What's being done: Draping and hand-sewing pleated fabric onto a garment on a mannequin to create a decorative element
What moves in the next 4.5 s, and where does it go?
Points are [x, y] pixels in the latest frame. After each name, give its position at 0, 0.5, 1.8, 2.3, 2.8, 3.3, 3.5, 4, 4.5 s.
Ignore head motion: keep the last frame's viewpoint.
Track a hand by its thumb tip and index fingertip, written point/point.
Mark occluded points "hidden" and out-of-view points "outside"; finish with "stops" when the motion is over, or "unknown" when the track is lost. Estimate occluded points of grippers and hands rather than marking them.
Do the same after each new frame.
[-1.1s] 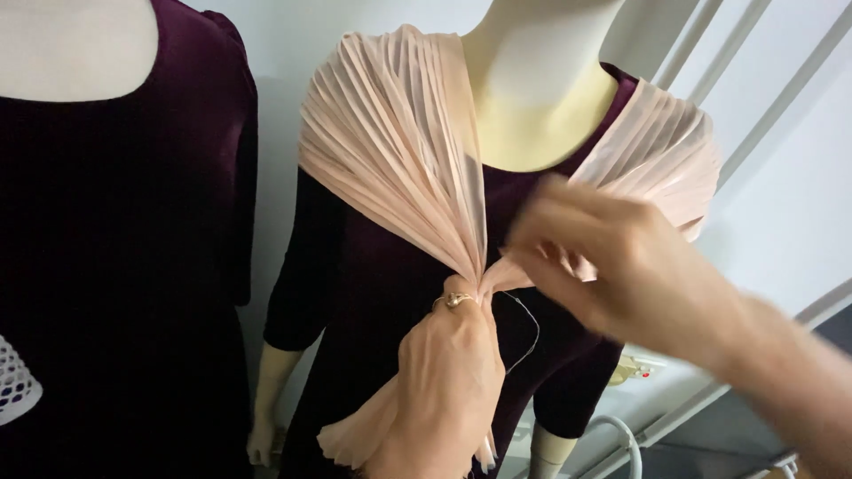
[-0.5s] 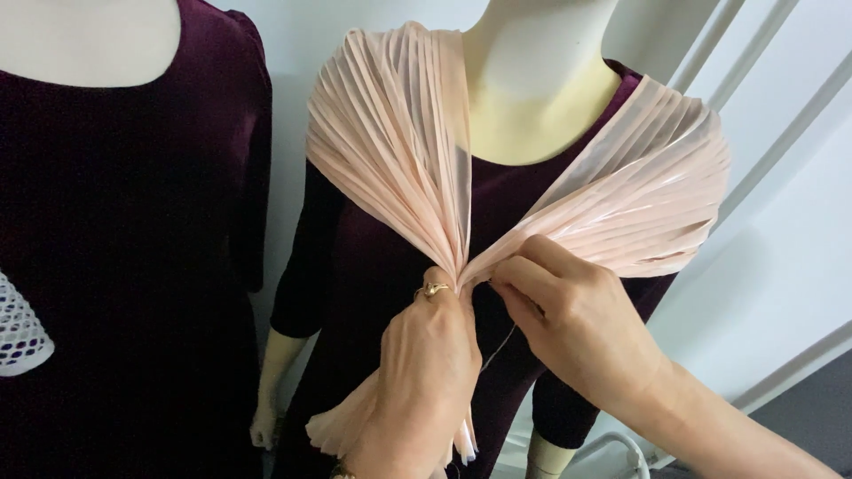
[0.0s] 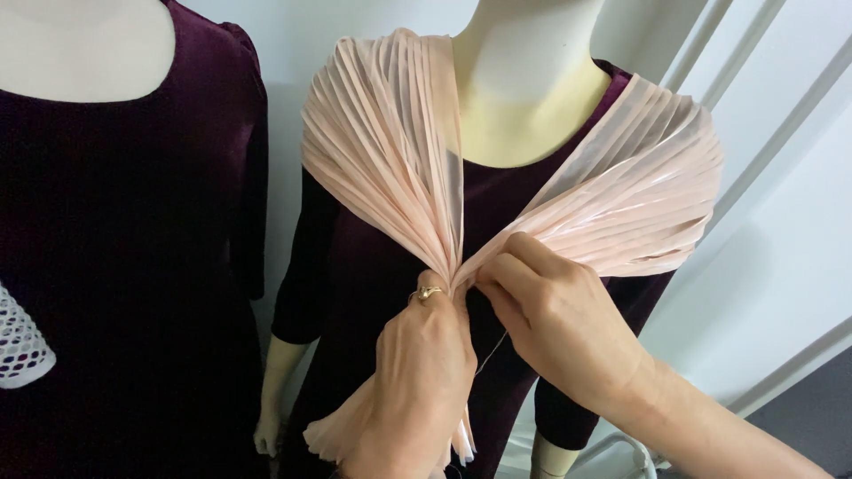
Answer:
left hand: [455, 297]/[444, 303] [459, 292]/[444, 302] [461, 291]/[445, 300] [461, 287]/[450, 301] [462, 290]/[449, 300] [455, 294]/[449, 296] [459, 287]/[439, 286] stops
right hand: [491, 280]/[487, 290] [517, 290]/[525, 302] [510, 291]/[512, 304] [493, 278]/[496, 283] [463, 267]/[460, 265] [445, 312]/[436, 269] [503, 322]/[434, 265] [499, 309]/[425, 249] [469, 295]/[420, 249]

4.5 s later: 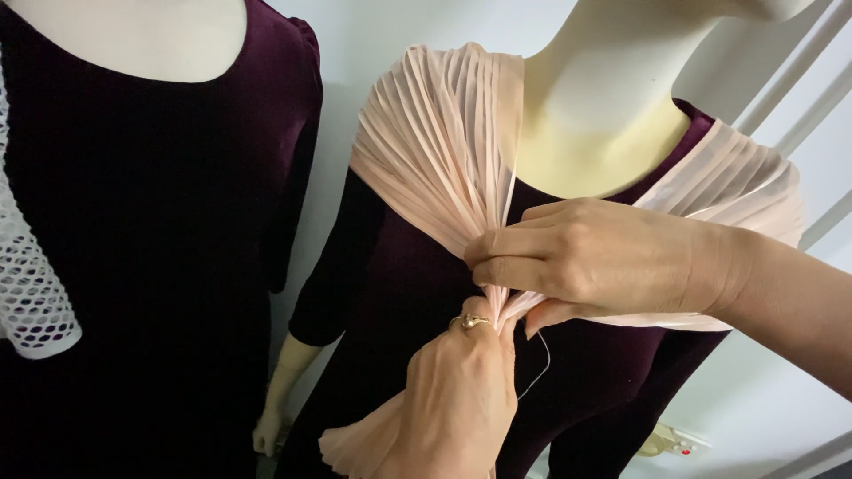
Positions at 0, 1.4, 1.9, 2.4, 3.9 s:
peach pleated fabric: [497, 294] [493, 298] [484, 273] [486, 272] [514, 295]
left hand: [510, 318]/[484, 321] [510, 322]/[488, 331] [512, 321]/[494, 322] [511, 323]/[491, 322] [530, 312]/[508, 334]
right hand: [526, 338]/[481, 281] [459, 256]/[471, 274] [504, 252]/[504, 246] [503, 241]/[505, 265] [530, 461]/[523, 463]

